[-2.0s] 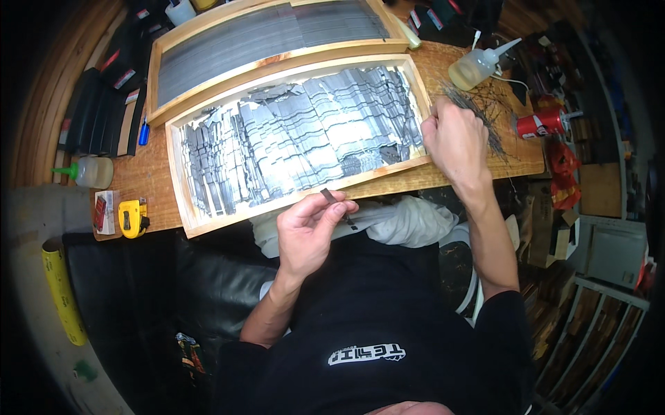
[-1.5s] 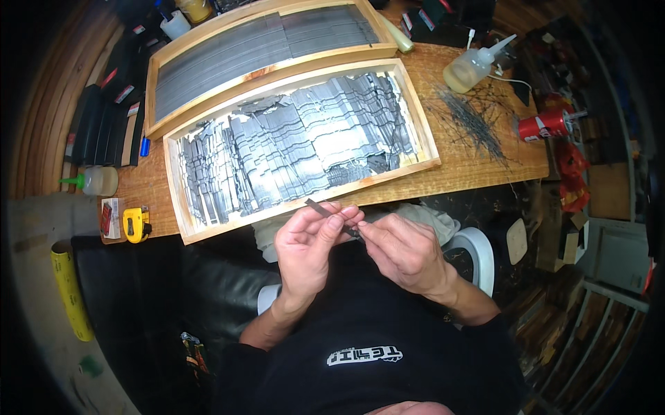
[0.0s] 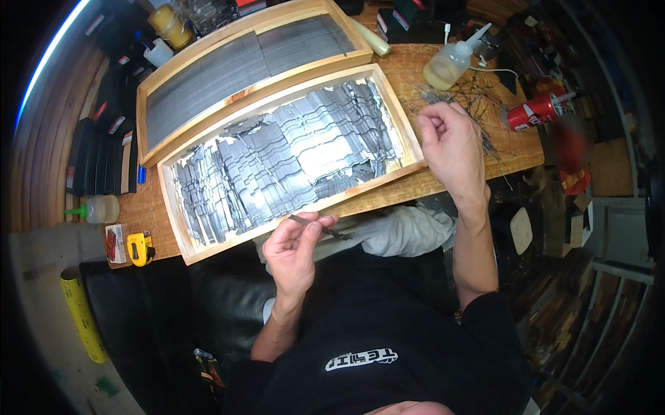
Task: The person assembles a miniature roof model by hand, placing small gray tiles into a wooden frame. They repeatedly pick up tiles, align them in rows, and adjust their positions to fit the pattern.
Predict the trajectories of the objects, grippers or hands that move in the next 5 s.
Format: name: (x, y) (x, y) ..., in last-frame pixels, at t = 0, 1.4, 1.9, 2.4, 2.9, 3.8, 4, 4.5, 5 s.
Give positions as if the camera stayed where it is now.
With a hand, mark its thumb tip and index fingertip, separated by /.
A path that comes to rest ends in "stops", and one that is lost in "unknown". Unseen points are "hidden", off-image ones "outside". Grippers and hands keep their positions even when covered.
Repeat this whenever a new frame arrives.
right hand: (421, 116)/(420, 113) (391, 109)/(397, 110) (387, 131)/(391, 134) (389, 132)/(392, 134) (380, 131)/(387, 137) (391, 131)/(396, 134) (393, 131)/(396, 133) (385, 133)/(386, 140) (407, 126)/(407, 121)

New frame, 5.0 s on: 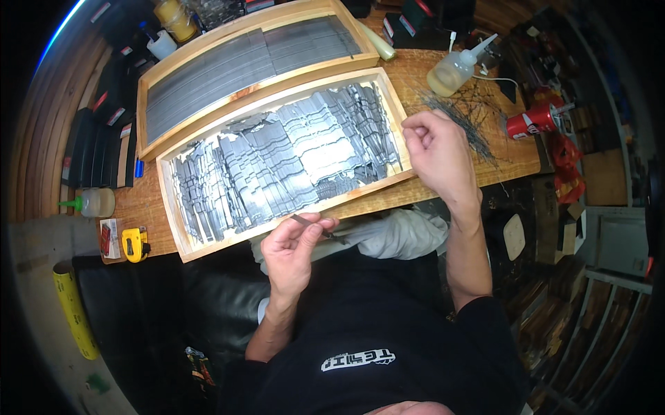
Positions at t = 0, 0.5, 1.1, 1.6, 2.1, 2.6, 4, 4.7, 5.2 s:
bundle of thin gray tile strips: (317, 227) (383, 217) (387, 206) (367, 144) (375, 132) (378, 131) (369, 138) (343, 145) (376, 228)
left hand: (316, 226)/(317, 215) (385, 231)/(388, 224) (380, 224)/(378, 226) (361, 159)/(352, 160) (363, 145)/(356, 145) (372, 142)/(363, 143) (365, 145)/(359, 161) (336, 168)/(334, 176) (371, 246)/(372, 252)
right hand: (410, 130)/(410, 125) (389, 223)/(387, 199) (404, 192)/(400, 187) (435, 147)/(434, 138) (432, 148)/(431, 139) (430, 148)/(429, 142) (417, 155)/(423, 139) (466, 177)/(470, 168) (405, 227)/(399, 225)

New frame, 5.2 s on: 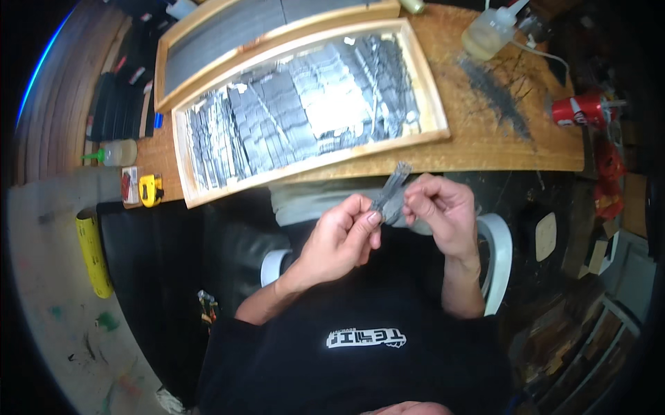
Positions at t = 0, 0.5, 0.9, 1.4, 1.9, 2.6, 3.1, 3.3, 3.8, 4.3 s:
bundle of thin gray tile strips: (384, 194) (367, 211) (358, 207) (367, 208) (374, 217) (368, 242) (344, 224) (341, 221) (352, 220) (351, 222)
left hand: (375, 213)/(377, 220) (357, 223)/(364, 229) (353, 219)/(359, 228) (359, 224)/(362, 228) (365, 230)/(375, 234) (373, 229)/(387, 230) (332, 203)/(341, 194) (330, 202)/(337, 191) (344, 207)/(355, 199) (348, 215)/(349, 197)
right hand: (414, 198)/(408, 195) (397, 189)/(392, 185) (397, 191)/(397, 189) (398, 187)/(399, 190) (395, 193)/(394, 187) (371, 212)/(367, 197) (370, 269)/(374, 255) (371, 263)/(372, 254) (372, 269)/(363, 247) (372, 273)/(355, 240)

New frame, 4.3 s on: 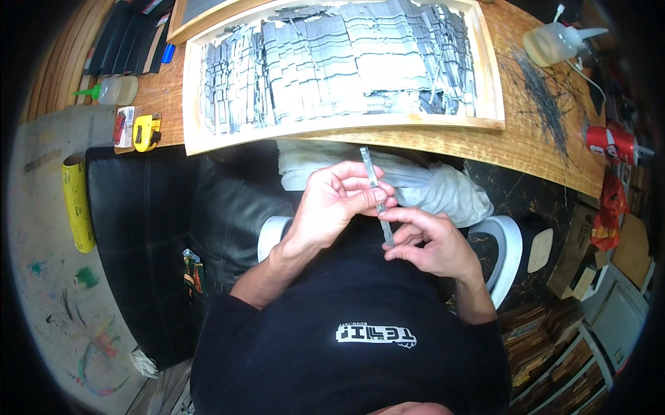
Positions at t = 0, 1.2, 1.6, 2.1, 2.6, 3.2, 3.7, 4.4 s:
bundle of thin gray tile strips: (377, 197) (402, 205) (397, 199) (401, 218) (400, 217) (403, 223) (404, 206) (400, 192)
left hand: (376, 188)/(378, 169) (404, 193)/(411, 185) (403, 186)/(408, 170) (404, 207)/(410, 176) (404, 207)/(411, 176) (409, 208)/(417, 181) (411, 203)/(416, 205) (409, 177)/(411, 178)
right hand: (389, 256)/(378, 217) (392, 263)/(388, 250) (405, 247)/(408, 234) (532, 212)/(493, 184) (535, 209)/(497, 185) (534, 209)/(493, 183) (405, 170)/(401, 171) (443, 197)/(457, 189)

